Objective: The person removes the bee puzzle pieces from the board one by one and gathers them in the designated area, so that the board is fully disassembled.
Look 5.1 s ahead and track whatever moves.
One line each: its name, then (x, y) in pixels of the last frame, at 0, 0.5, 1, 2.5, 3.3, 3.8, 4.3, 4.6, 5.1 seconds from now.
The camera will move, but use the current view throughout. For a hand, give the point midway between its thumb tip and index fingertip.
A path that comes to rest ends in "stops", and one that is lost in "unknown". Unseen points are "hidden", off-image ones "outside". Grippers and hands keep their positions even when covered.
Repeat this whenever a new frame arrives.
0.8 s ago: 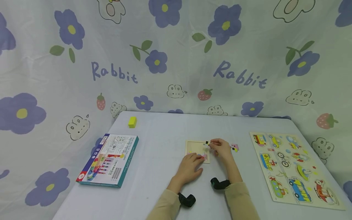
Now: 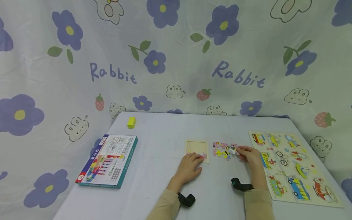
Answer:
pink corner puzzle piece: (190, 156) (190, 156) (190, 156) (190, 156) (190, 156) (197, 151) (214, 154) (218, 160) (217, 162)
right hand: (236, 149) (237, 154) (238, 153) (191, 154) (189, 157) (196, 150) (213, 153) (218, 159) (217, 162)

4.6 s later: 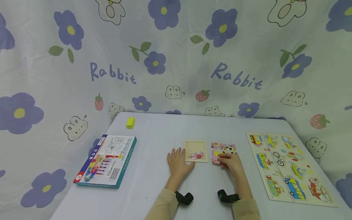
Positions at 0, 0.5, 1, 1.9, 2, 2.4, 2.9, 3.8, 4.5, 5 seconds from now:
pink and white edge puzzle piece: (194, 156) (194, 156) (194, 156) (194, 156) (194, 156) (194, 156) (194, 156) (194, 152) (203, 150) (222, 154)
right hand: (216, 159) (216, 162) (216, 162) (196, 154) (194, 155) (191, 159) (191, 159) (192, 153) (204, 147) (222, 152)

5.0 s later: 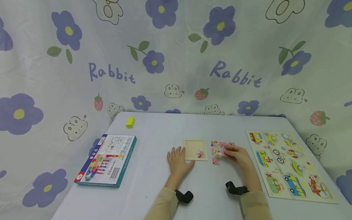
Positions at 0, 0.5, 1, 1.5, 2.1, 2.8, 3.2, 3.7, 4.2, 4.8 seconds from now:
pink and white edge puzzle piece: (222, 152) (227, 160) (226, 162) stops
pink flower corner puzzle piece: (201, 155) (201, 155) (201, 155) (201, 155) (201, 155) (201, 155) (201, 153) (201, 153) (201, 152) (206, 150)
right hand: (221, 150) (228, 159) (229, 163) (229, 163) (226, 156) (204, 151) (197, 154) (197, 156) (197, 154) (204, 147)

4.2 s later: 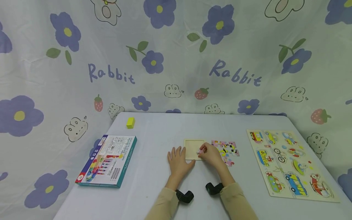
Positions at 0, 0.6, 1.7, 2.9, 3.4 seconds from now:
pink flower corner puzzle piece: (201, 152) (206, 149) (236, 159) stops
right hand: (197, 154) (204, 147) (235, 156) (238, 162) (238, 163)

